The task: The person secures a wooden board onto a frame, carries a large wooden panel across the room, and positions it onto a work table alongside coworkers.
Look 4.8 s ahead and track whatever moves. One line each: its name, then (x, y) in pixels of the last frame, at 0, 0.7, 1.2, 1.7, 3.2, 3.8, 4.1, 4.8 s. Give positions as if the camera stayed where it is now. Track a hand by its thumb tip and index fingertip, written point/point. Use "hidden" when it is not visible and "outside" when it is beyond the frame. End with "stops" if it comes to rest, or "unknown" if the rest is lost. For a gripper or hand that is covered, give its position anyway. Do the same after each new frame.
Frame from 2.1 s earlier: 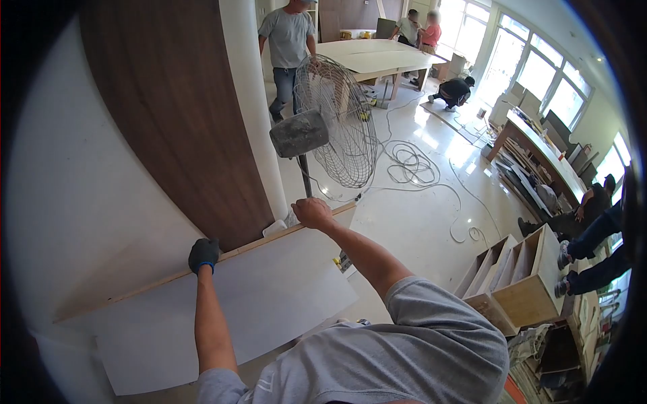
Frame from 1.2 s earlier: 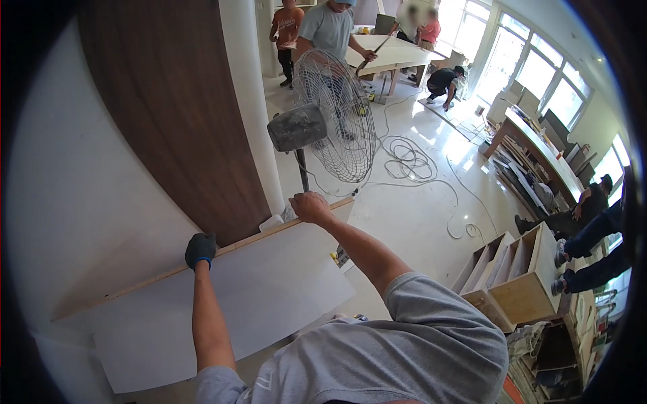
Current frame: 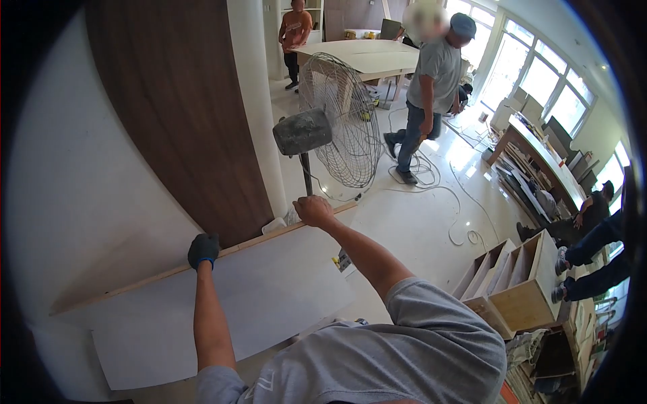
right hand: (295, 203)/(302, 208) (294, 202)/(302, 208) (294, 203)/(302, 208) (294, 203)/(301, 208) (293, 197)/(296, 200) outside/(287, 349) outside/(311, 377) (313, 385)/(267, 333)

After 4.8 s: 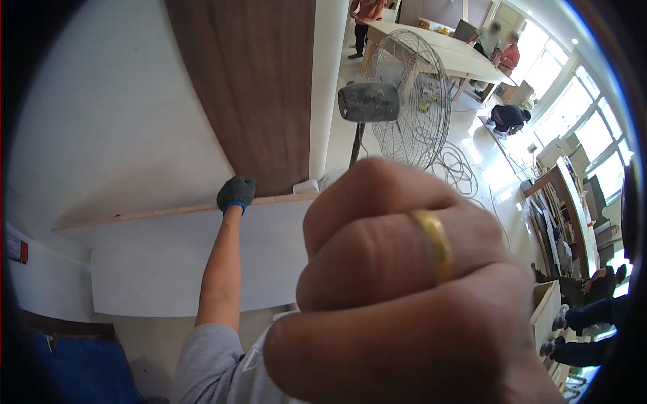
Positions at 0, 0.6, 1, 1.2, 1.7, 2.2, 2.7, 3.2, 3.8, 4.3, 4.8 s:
large plywood panel with one white face: (241, 252) (244, 259) (222, 256) (220, 264) (231, 263) (236, 256) (231, 262) (230, 251) (242, 248) (247, 250) (254, 228)
left hand: (250, 179)/(242, 185) (252, 194)/(246, 202) (251, 184)/(246, 191) (251, 184)/(246, 189) (251, 183)/(246, 188) (251, 179)/(245, 184) (250, 178)/(244, 184) (251, 176)/(247, 182) (249, 172)/(243, 180) (251, 178)/(244, 186) (250, 183)/(242, 192)
right hand: (412, 392)/(378, 328) outside/(407, 316) outside/(433, 359) outside/(388, 371) outside/(379, 374) (401, 399)/(382, 367) (405, 380)/(387, 348) (384, 370)/(370, 342) (459, 362)/(459, 331) (606, 316)/(616, 284) (412, 338)/(410, 317)

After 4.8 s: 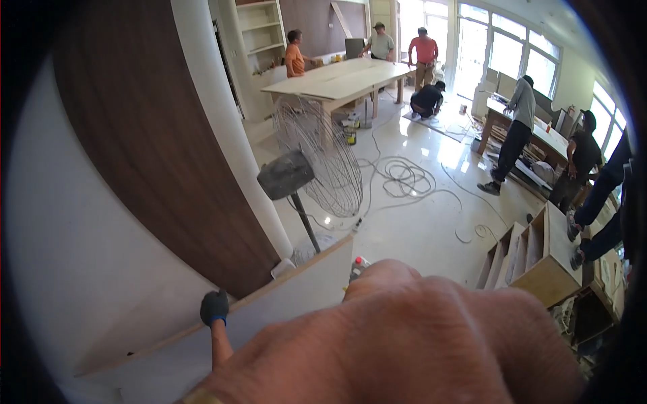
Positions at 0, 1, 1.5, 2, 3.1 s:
large plywood panel with one white face: (243, 325) (250, 355) (225, 369) (206, 375) (239, 380)
left hand: (221, 290)/(219, 300) (223, 293)/(222, 302) (225, 286)/(228, 293) (226, 284)/(227, 288) outside
right hand: (289, 374)/(280, 360) (313, 352)/(304, 342) (263, 300)/(261, 285) (272, 295)/(273, 278) (335, 367)/(316, 366)

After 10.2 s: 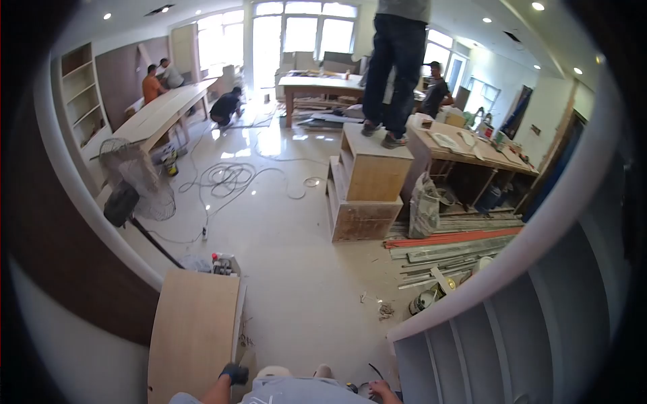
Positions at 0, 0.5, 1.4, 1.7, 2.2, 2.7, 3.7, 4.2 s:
left hand: (246, 371)/(245, 376) (247, 369)/(244, 368) (243, 252)/(241, 253) (246, 237)/(244, 243) unknown
right hand: (367, 382)/(367, 386) (356, 315)/(356, 318) (334, 245)/(336, 250) (326, 197)/(329, 201) unknown

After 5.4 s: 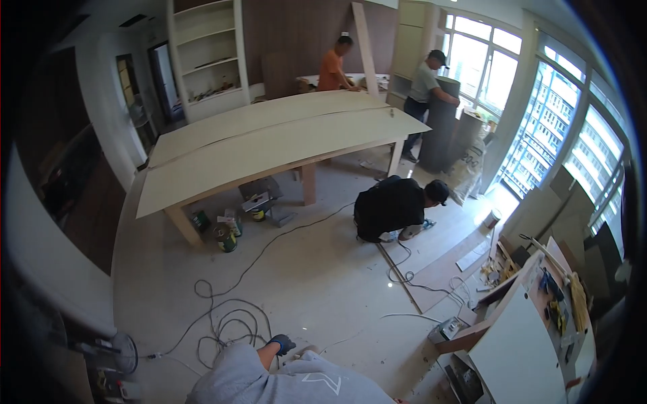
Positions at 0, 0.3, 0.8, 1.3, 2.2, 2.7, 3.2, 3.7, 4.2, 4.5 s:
left hand: (288, 351)/(288, 349) (287, 351)/(286, 348) (260, 338)/(261, 339) (246, 341)/(242, 343) (205, 196)/(197, 195) (210, 186)/(201, 184) (212, 183)/(203, 181) (185, 202)/(174, 203) (204, 180)/(195, 180) (218, 175)/(211, 172)

